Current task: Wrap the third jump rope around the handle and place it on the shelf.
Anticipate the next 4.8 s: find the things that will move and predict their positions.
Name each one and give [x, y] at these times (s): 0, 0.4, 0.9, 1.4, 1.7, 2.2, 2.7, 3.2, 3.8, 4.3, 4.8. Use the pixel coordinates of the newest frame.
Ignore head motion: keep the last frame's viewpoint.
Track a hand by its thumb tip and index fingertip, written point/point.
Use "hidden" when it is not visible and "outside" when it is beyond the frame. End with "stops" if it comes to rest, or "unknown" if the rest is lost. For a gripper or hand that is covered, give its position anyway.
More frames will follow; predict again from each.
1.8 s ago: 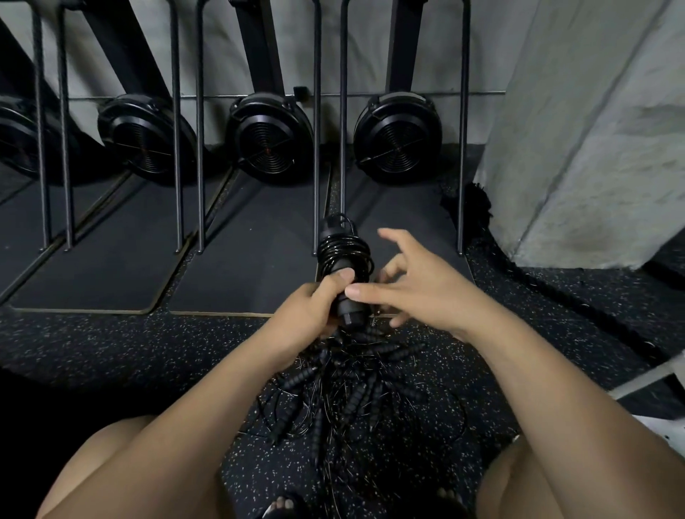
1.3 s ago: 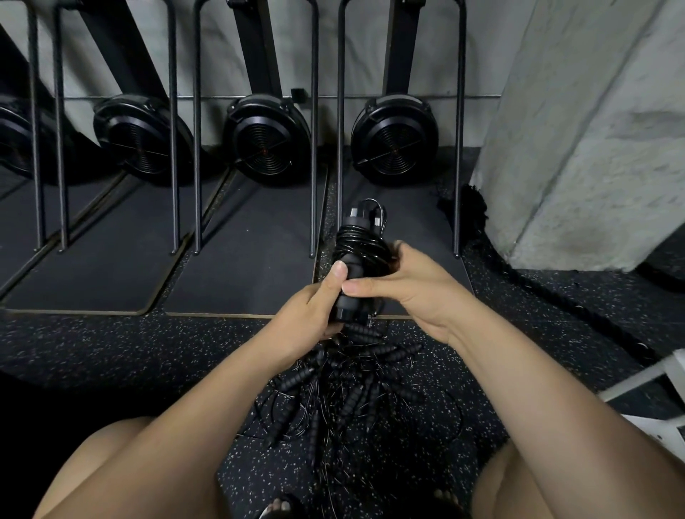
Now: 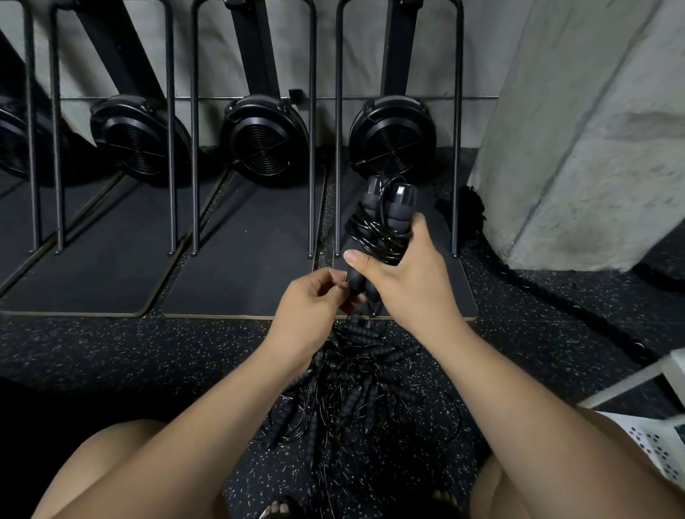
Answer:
black jump rope with foam handles: [380, 235] [361, 243] [344, 262] [347, 268] [365, 260] [378, 255] [528, 186] hidden hidden hidden hidden
left hand: [342, 283]/[356, 290] [343, 292]/[358, 293] [331, 296]/[347, 295] [318, 293]/[325, 290] [342, 286]/[344, 285] [357, 273]/[355, 259] [483, 181]/[498, 175] unknown
right hand: [349, 254]/[385, 231] [337, 271]/[375, 243] [332, 289]/[355, 253] [334, 302]/[340, 257] [340, 277]/[345, 263] [355, 249]/[379, 242] [552, 134]/[535, 163] unknown

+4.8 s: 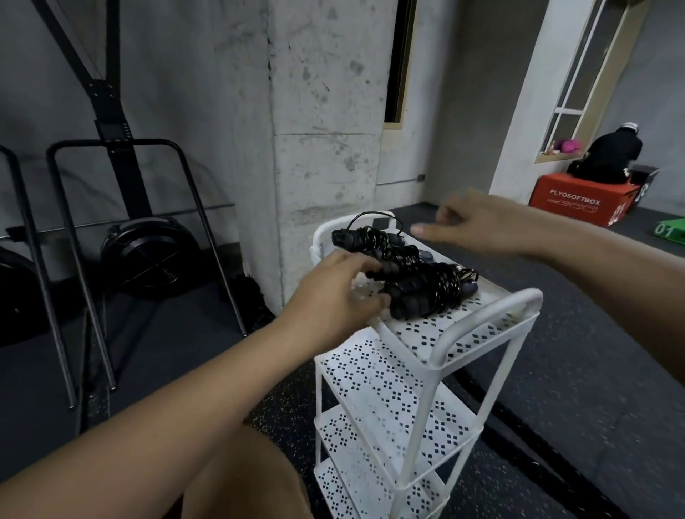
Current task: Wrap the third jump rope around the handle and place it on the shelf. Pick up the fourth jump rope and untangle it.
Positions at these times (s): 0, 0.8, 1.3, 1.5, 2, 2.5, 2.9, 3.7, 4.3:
black jump rope with foam handles: hidden hidden [199, 489] [199, 489] [200, 504] [202, 506] [202, 484] [209, 460] [185, 411]
left hand: [389, 295]/[383, 262] [136, 429]/[132, 421] [167, 491]/[165, 481] [180, 501]/[180, 489] outside/[188, 501] [196, 517]/[200, 488] [199, 500]/[198, 489] [178, 468]/[181, 480] [152, 408]/[143, 427]
right hand: [410, 226]/[445, 236] [139, 412]/[169, 402] [194, 468]/[203, 461] [206, 483]/[214, 474] [219, 503]/[216, 492] [212, 508]/[218, 494] [207, 467]/[212, 472] [213, 481]/[206, 465] [165, 419]/[166, 415]

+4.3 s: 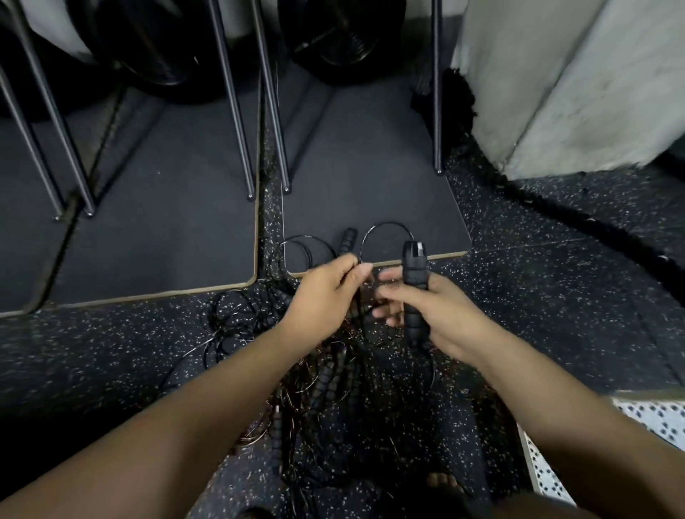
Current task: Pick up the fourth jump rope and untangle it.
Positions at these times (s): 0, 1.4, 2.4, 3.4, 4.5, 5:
black jump rope with foam handles: [414, 291] hidden [179, 330] [447, 128] [266, 319] [510, 129]
left hand: [365, 266]/[349, 289] [169, 480]/[229, 470] outside/[48, 296] [280, 368]/[284, 387] outside/[155, 305] [288, 419]/[281, 452]

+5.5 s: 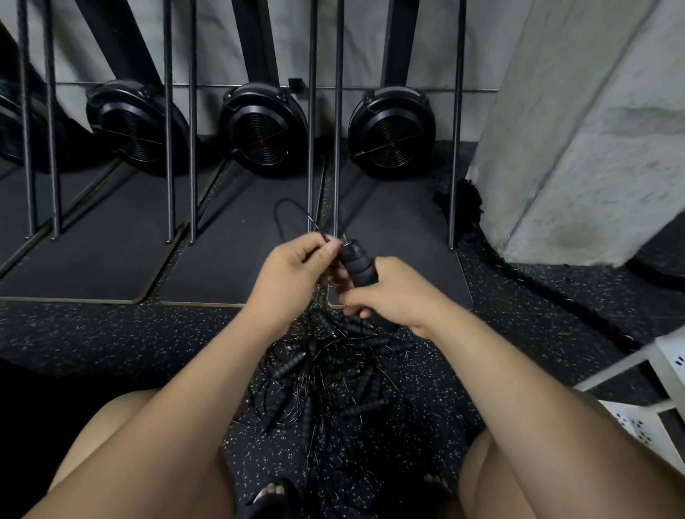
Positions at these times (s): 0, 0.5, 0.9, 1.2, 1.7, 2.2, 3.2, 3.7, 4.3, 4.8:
black jump rope with foam handles: [360, 268] [369, 269] [450, 223] [436, 239] [350, 279] [397, 253] [364, 279] [405, 249] [406, 261] [369, 261]
left hand: [333, 246]/[339, 260] [321, 235]/[339, 264] [386, 307]/[392, 329] [381, 308]/[385, 325] [319, 242]/[327, 253] [351, 264]/[375, 304] [332, 239]/[338, 259] [347, 265]/[367, 306] [367, 285]/[365, 291] [328, 246]/[334, 248]
right hand: [347, 302]/[342, 293] [340, 289]/[342, 294] [415, 206]/[420, 208] [402, 226]/[402, 228] [345, 314]/[338, 309] [360, 254]/[354, 253] [347, 310]/[341, 298] [369, 246]/[365, 236] [380, 279]/[371, 264] [353, 290]/[362, 282]

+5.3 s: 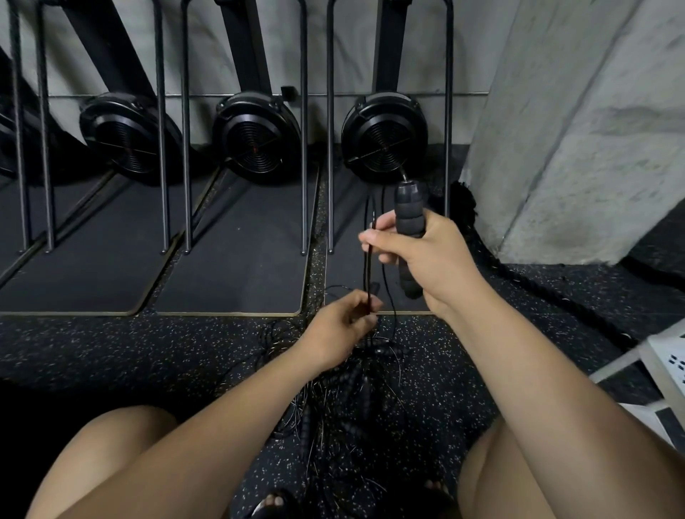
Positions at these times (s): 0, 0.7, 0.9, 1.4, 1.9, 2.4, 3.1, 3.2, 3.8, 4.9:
black jump rope with foam handles: [409, 233] [396, 260] [363, 260] [378, 244] [439, 229] [400, 263] [347, 285] [359, 277] [433, 240] [346, 299]
left hand: [372, 318]/[379, 309] [344, 266]/[350, 277] [326, 243]/[338, 249] [326, 249]/[347, 269] [374, 303]/[388, 348] [354, 275]/[367, 298] [300, 242]/[322, 269] [304, 248]/[331, 282] [385, 365]/[392, 345] [320, 258]/[326, 265]
right hand: [368, 238]/[379, 231] [365, 267]/[365, 253] [349, 290]/[350, 280] [344, 262]/[352, 253] [405, 212]/[413, 206] [373, 273]/[368, 260] [321, 315]/[321, 302] [330, 304]/[329, 290] [397, 226]/[398, 215] [344, 272]/[333, 264]

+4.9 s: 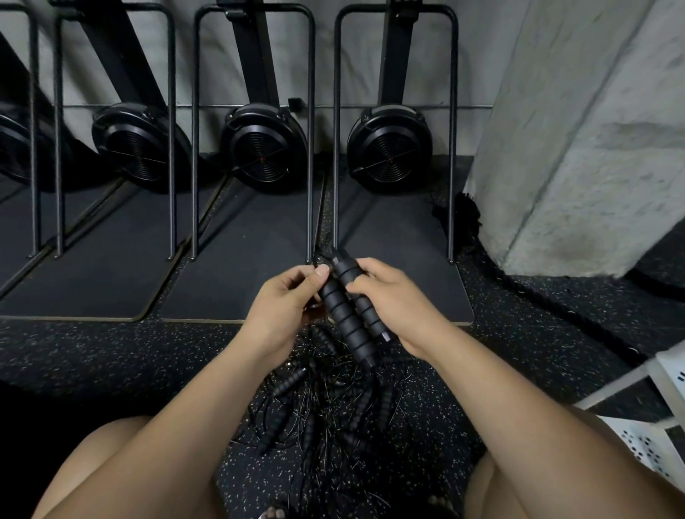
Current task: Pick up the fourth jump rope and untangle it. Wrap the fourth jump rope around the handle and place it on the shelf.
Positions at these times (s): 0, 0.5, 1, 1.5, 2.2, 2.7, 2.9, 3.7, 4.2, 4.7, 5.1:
black jump rope with foam handles: [353, 310] [340, 310] [338, 305] [353, 306] [347, 293] [337, 259] [354, 254] [342, 334] [397, 256] [362, 349] [375, 252]
left hand: [328, 270]/[334, 277] [323, 268]/[324, 272] [316, 267]/[323, 265] [314, 248]/[326, 261] [300, 225]/[288, 272] [343, 303]/[344, 303] [356, 296]/[357, 323] [334, 282]/[325, 305] [356, 301]/[342, 321] [345, 288]/[326, 303] [339, 270]/[349, 301]
right hand: [352, 284]/[340, 276] [329, 284]/[331, 274] [315, 321]/[323, 268] [343, 327]/[336, 299] [350, 334]/[345, 313] [331, 299]/[325, 264] [349, 293]/[353, 258] [376, 374]/[346, 339] [388, 288]/[405, 261] [393, 382]/[368, 348] [374, 290]/[359, 252]

